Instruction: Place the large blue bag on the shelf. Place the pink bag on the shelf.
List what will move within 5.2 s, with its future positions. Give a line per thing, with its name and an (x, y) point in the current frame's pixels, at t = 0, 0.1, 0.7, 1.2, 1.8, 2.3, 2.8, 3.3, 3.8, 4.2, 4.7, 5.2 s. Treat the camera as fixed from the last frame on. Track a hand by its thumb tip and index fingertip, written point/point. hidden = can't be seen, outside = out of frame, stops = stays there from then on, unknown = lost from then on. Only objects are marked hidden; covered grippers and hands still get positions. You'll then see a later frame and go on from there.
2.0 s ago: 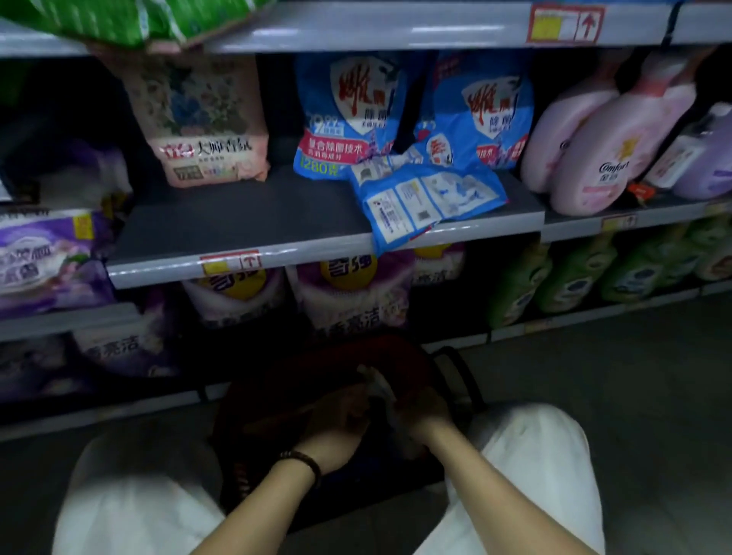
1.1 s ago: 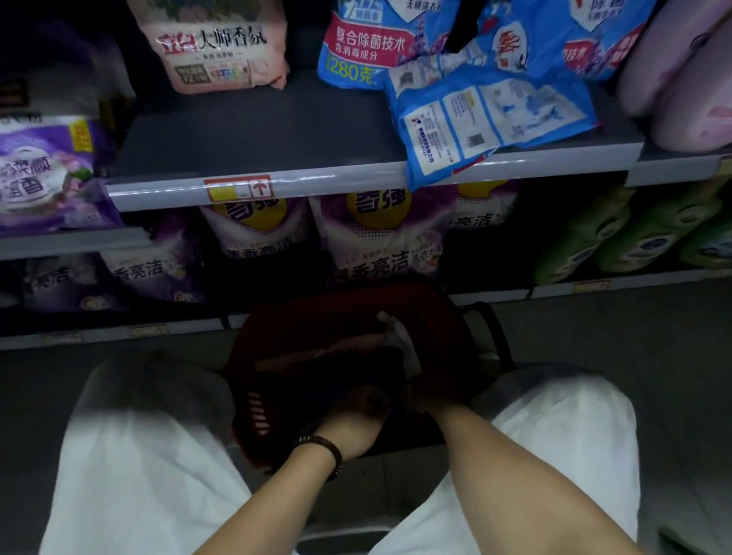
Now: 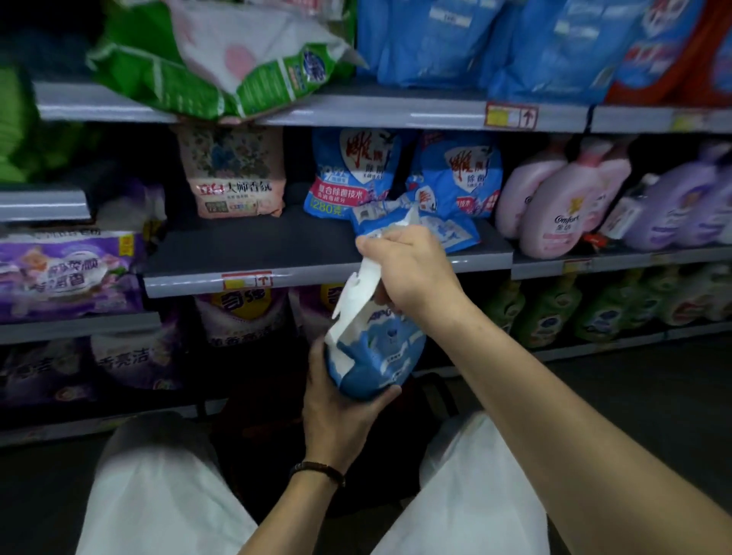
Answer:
blue and white detergent pouch: (375, 326) (372, 305) (384, 175) outside (434, 22) (432, 13) (453, 24) stops
pink detergent bag: (302, 406) (302, 406) (302, 406) (302, 406) (302, 406) (302, 406) (302, 406) (302, 406) (302, 406) (303, 398) (288, 394) (306, 347)
left hand: (402, 392)/(338, 331) (398, 368)/(334, 318) (371, 197)/(348, 181) (417, 41)/outside (415, 21)/(399, 5) (404, 19)/(384, 5) (402, 125)/(402, 115) (304, 367)/(301, 364) (291, 425)/(293, 415) (294, 429)/(298, 414) (266, 409)/(245, 394) (345, 402)/(321, 390)
right hand: (357, 237)/(374, 281) (351, 199)/(367, 250) (444, 212)/(450, 183) (479, 29)/outside (471, 37)/(488, 39) (472, 41)/(510, 37) (411, 124)/(415, 119) (341, 354)/(347, 364) (342, 441)/(343, 438) (341, 413)/(339, 408) (322, 376)/(329, 392) (318, 300)/(324, 313)

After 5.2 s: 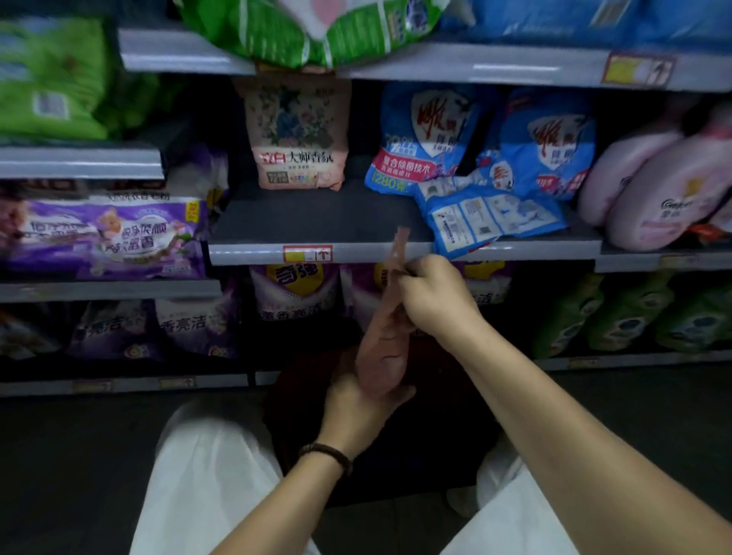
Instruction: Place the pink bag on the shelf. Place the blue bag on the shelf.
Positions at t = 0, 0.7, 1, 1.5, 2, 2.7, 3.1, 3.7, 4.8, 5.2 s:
pink detergent bag: (387, 326) (334, 287) (322, 244) (301, 174) (299, 163) (300, 172) stops
blue detergent bag: (365, 446) (365, 446) (365, 446) (365, 446) (365, 446) (365, 446) (370, 437) (367, 431) (394, 281) (416, 202)
left hand: (413, 390)/(384, 374) (296, 314)/(301, 308) (281, 239)/(289, 261) (297, 232)/(271, 199) (295, 226)/(284, 204) (346, 381)/(351, 378) (346, 414)/(348, 419) (347, 422)/(344, 438) (400, 342)/(375, 320) (378, 239)/(387, 235)
right hand: (393, 277)/(397, 291) (395, 317)/(399, 289) (381, 282)/(389, 258) (351, 205)/(357, 185) (339, 220)/(340, 189) (381, 387)/(376, 387) (400, 422)/(403, 415) (391, 406)/(388, 417) (446, 287)/(459, 284) (465, 264)/(468, 238)

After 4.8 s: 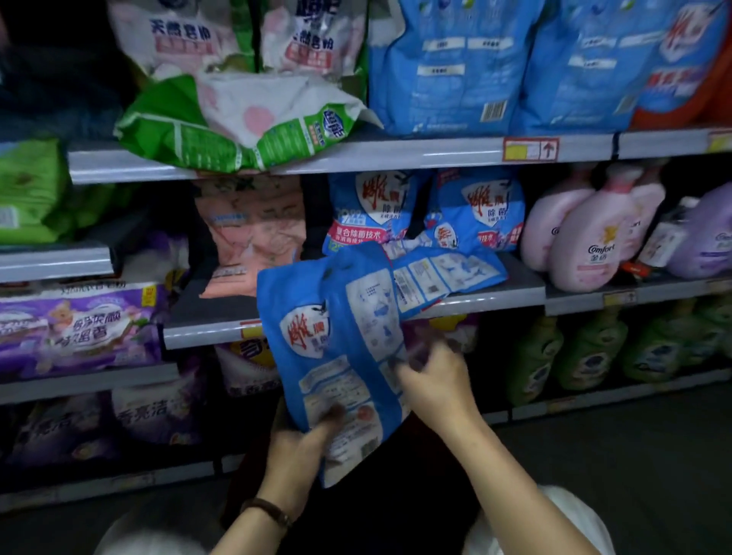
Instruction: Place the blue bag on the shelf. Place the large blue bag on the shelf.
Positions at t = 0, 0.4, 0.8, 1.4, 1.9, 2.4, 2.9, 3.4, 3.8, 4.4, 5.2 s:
blue detergent bag: (337, 355) (357, 273) (366, 234) stops
blue detergent bag: hidden hidden hidden hidden (341, 550) (349, 548) (337, 539) (330, 492) (357, 440) (438, 329) (523, 296)
left hand: (349, 417)/(327, 394) (326, 311)/(335, 305) (338, 226)/(319, 212) (356, 356)/(353, 333) (312, 538)/(302, 542) outside/(329, 545) (323, 535)/(324, 520) (306, 452)/(310, 455) (305, 390)/(288, 357) (399, 373)/(386, 339) (474, 314)/(460, 308)
right hand: (389, 355)/(401, 351) (410, 327)/(411, 301) (388, 264)/(402, 245) (369, 362)/(370, 367) (365, 546)/(367, 527) (366, 549)/(364, 534) (366, 534)/(367, 525) (361, 467)/(363, 473) (378, 387)/(368, 375) (481, 227)/(476, 243) (543, 347)/(543, 343)

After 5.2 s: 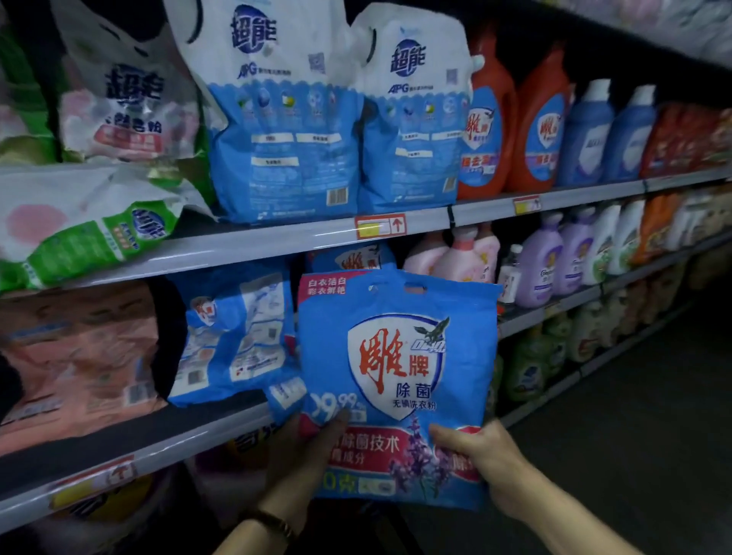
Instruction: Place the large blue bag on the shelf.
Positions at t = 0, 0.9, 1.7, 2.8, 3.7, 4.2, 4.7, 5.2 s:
blue detergent bag: (232, 332) (232, 332) (232, 332) (232, 332) (206, 335) (200, 339) (165, 337) (134, 347)
blue detergent bag: (395, 383) (473, 314) (382, 294) (357, 289) stops
blue detergent bag: (286, 395) (316, 332) (282, 350) (287, 329) (295, 353) (290, 352) (281, 328) (214, 358)
left hand: (352, 412)/(339, 403) (386, 338)/(378, 345) (330, 329)/(311, 304) (343, 357)/(355, 325) (280, 378)/(262, 344) (249, 379)/(260, 364) (186, 371)/(194, 359) (98, 367)/(123, 348)
right hand: (423, 436)/(426, 424) (482, 340)/(491, 336) (399, 305)/(406, 305) (367, 334)/(373, 294) (303, 357)/(318, 361) (315, 338)/(318, 334) (304, 280)/(311, 278) (163, 339)/(169, 308)

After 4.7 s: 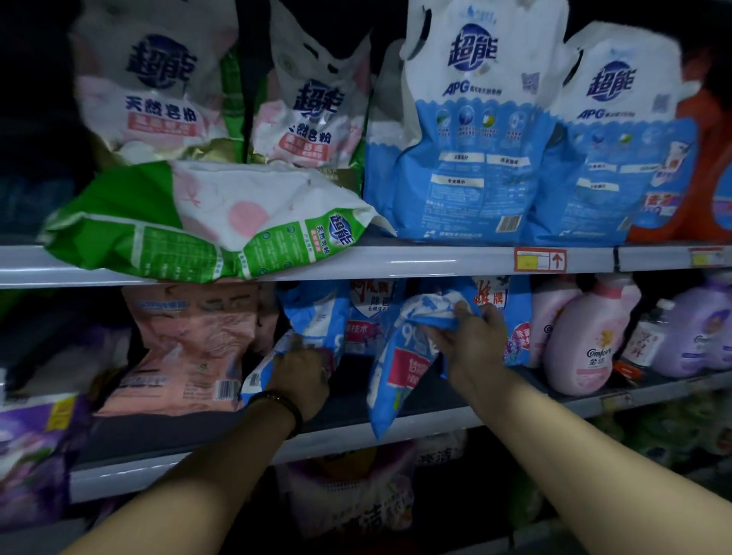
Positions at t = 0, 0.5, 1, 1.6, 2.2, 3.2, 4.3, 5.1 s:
blue detergent bag: (300, 334) (273, 339) (231, 348) (215, 350) (215, 350) (215, 350) (211, 361) (371, 342)
blue detergent bag: (414, 349) (345, 365) (326, 375) (329, 372) (370, 331) (375, 323) (342, 331) (342, 331)
left hand: (319, 373)/(322, 361) (250, 353)/(269, 339) (211, 380)/(176, 371) (318, 404)/(293, 415) (335, 351)/(330, 344) (345, 385)/(332, 356) (184, 412)/(172, 379) (334, 349)/(338, 346)
right hand: (455, 305)/(460, 304) (310, 339)/(317, 309) (346, 391)/(362, 350) (348, 384)/(369, 379) (397, 353)/(408, 348) (389, 363)/(396, 356) (255, 392)/(267, 363) (413, 342)/(416, 334)

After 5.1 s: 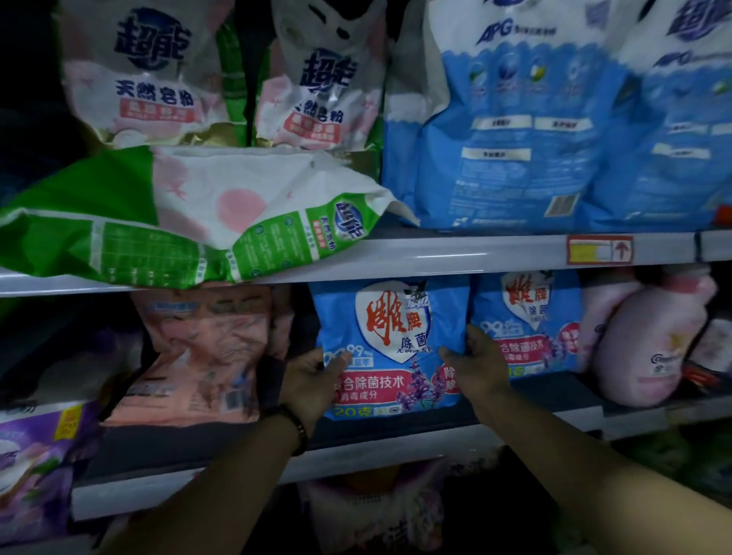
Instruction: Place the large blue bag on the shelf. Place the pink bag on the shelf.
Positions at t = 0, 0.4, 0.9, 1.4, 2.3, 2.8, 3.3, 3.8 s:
pink detergent bag: (194, 357) (194, 357) (194, 357) (194, 357) (183, 358) (207, 383) (207, 488) outside
blue detergent bag: (391, 347) (405, 345) (401, 338) (403, 346) stops
left hand: (348, 357)/(352, 352) (387, 390)/(372, 376) (388, 392)/(361, 390) (252, 449)/(229, 411) (185, 459)/(187, 446) (157, 427)/(135, 460) (274, 465)/(247, 469) outside/(246, 554)
right hand: (440, 347)/(442, 338) (451, 379)/(479, 365) (414, 443)/(436, 358) (394, 439)/(433, 370) (201, 387)/(243, 393) (232, 406)/(238, 399) outside outside

